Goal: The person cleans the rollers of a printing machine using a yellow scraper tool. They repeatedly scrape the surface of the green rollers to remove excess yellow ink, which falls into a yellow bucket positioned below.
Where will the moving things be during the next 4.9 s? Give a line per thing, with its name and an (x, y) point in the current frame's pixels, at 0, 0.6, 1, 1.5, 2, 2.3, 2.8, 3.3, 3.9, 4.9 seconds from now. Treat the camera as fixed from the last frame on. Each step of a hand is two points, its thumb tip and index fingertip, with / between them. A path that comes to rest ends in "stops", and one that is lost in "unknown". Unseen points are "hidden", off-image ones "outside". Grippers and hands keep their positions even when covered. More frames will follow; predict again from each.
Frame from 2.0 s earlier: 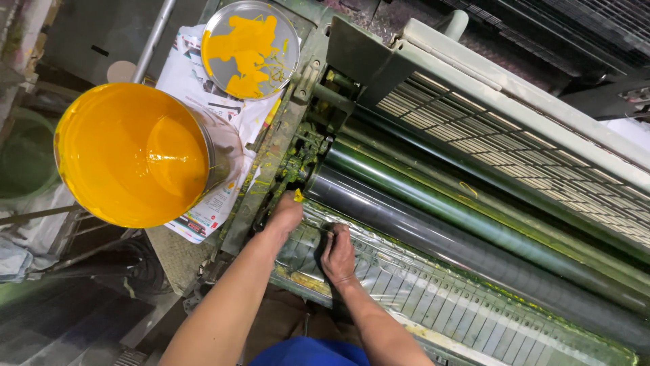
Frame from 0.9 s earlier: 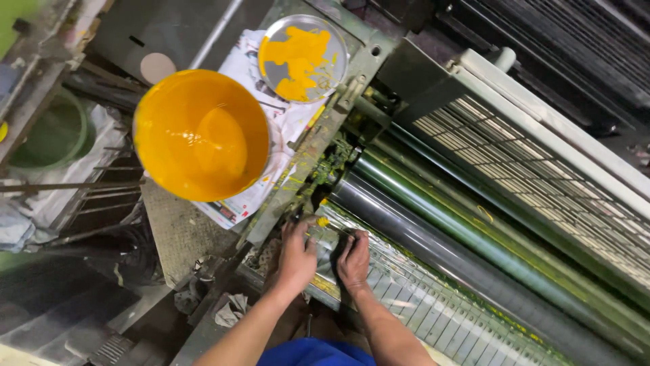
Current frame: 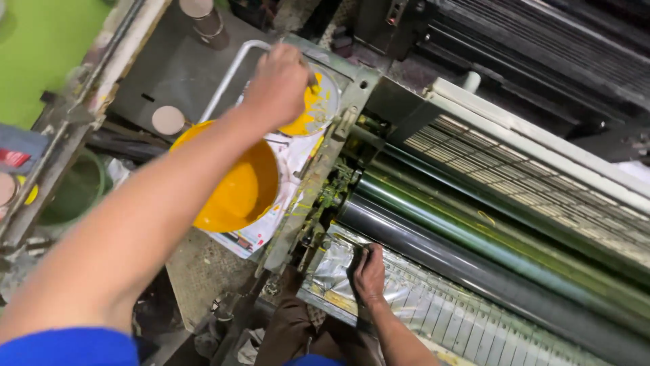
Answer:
ink-stained metal scraper with dark handle: (355, 243) (354, 243) (357, 244) (360, 242) (371, 237) (368, 234) (373, 237) (359, 220) (330, 212) (352, 196)
left hand: (297, 87)/(310, 83) (314, 84)/(321, 65) (318, 70)/(323, 66) (307, 198)/(287, 169) (279, 296)/(283, 303) (282, 300)/(299, 309) (303, 296)/(288, 307) (290, 299)/(306, 301) (280, 293)/(298, 294) (294, 285)/(310, 289)
right hand: (365, 250)/(367, 246) (362, 252)/(367, 246) (364, 254)/(368, 248) (369, 248)/(373, 242) (379, 242)/(382, 240) (379, 239)/(382, 237) (380, 239)/(384, 237) (375, 213)/(376, 209) (339, 206)/(331, 200) (363, 216)/(343, 212)

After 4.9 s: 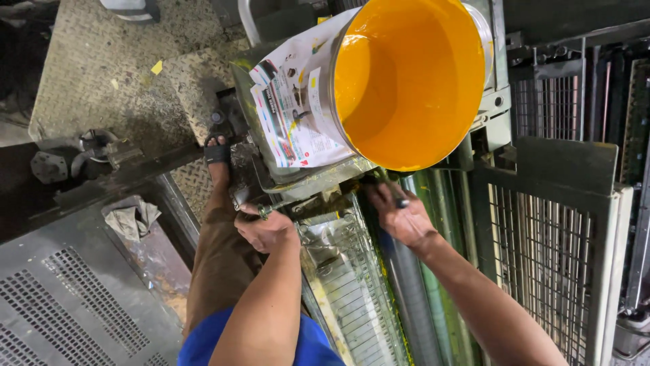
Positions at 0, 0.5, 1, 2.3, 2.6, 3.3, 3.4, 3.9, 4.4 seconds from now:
ink-stained metal scraper with dark handle: (392, 190) (381, 176) (370, 182) (369, 182) (371, 180) hidden hidden hidden hidden
right hand: (384, 214)/(371, 194) (385, 194)/(378, 177) (385, 185)/(379, 171) (385, 196)/(374, 183) (381, 191)/(376, 182) (380, 191)/(376, 179) (380, 190)/(376, 174) (375, 192)/(370, 177) (366, 190)/(368, 180)

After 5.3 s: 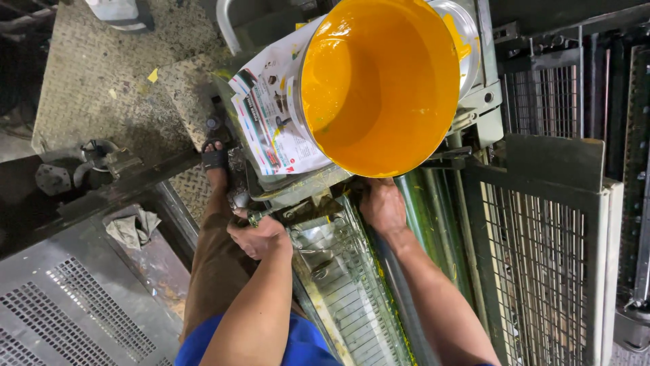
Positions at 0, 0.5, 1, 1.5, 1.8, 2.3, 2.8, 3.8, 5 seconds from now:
ink-stained metal scraper with dark handle: hidden (370, 192) (438, 172) (446, 146) (437, 148) (409, 194) (359, 189) (354, 190) (354, 193)
left hand: (243, 214)/(245, 228) (237, 212)/(239, 226) (226, 225)/(239, 232) (235, 215)/(242, 225) (237, 215)/(242, 226) (237, 218)/(237, 232) (251, 221)/(232, 228) (238, 214)/(239, 224) (241, 226)/(243, 237)
right hand: (366, 192)/(364, 180) (388, 192)/(387, 183) (448, 183)/(455, 178) (450, 167)/(451, 155) (436, 184)/(438, 161) (428, 200)/(432, 194) (368, 193)/(369, 187) (367, 186)/(368, 181) (367, 193)/(365, 176)

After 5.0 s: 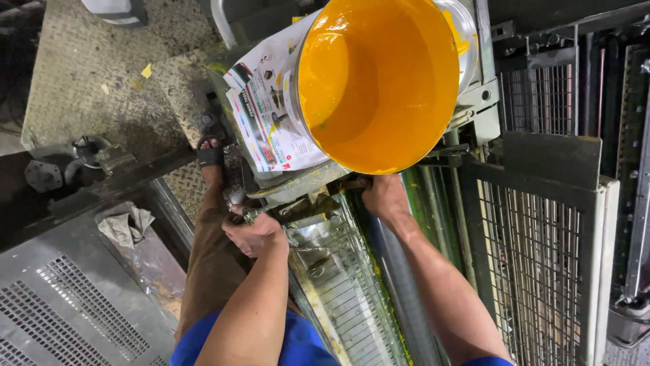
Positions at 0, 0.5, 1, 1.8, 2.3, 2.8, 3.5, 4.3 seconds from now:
ink-stained metal scraper with dark handle: (355, 184) hidden hidden (357, 179) (362, 178) (347, 176) (327, 166) (323, 163)
left hand: (239, 218)/(241, 229) (257, 219)/(235, 218) (260, 219)/(239, 222) (250, 220)/(236, 223) (258, 218)/(232, 219) (252, 219)/(239, 224) (254, 214)/(239, 220) (258, 218)/(237, 219)
right hand: (368, 184)/(366, 167) (363, 180)/(361, 163) (362, 180)/(356, 170) (361, 184)/(359, 176) (367, 183)/(361, 175) (361, 191)/(360, 184) (346, 184)/(348, 170) (351, 194)/(348, 190)

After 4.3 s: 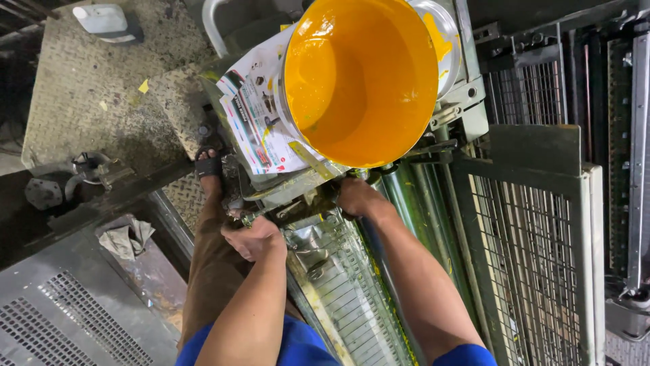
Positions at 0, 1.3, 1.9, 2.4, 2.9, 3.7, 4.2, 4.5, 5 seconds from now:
left hand: (255, 223)/(234, 224) (249, 223)/(241, 229) (245, 235)/(243, 236) (250, 224)/(234, 228) (245, 226)/(241, 228) (251, 225)/(234, 226) (248, 221)/(238, 221) (239, 225)/(238, 219) (248, 219)/(237, 222)
right hand: (345, 195)/(342, 191) (336, 191)/(338, 187) (344, 192)/(347, 197) (340, 192)/(344, 194) (384, 176)/(382, 169) (454, 103)/(460, 79) (453, 120)/(440, 93) (451, 121)/(442, 100) (461, 122)/(451, 97)

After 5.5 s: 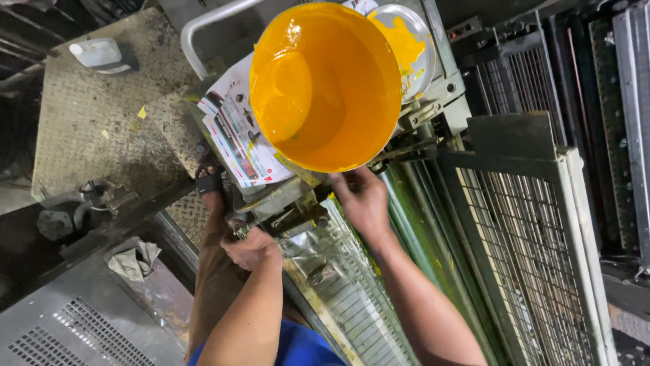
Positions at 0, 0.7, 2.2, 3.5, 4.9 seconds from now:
ink-stained metal scraper with dark handle: (302, 173) (364, 189) (343, 213) stops
right hand: (334, 174)/(337, 168) (369, 194)/(366, 184) (348, 220)/(351, 215) (338, 219)/(341, 217) (346, 236)/(341, 220)

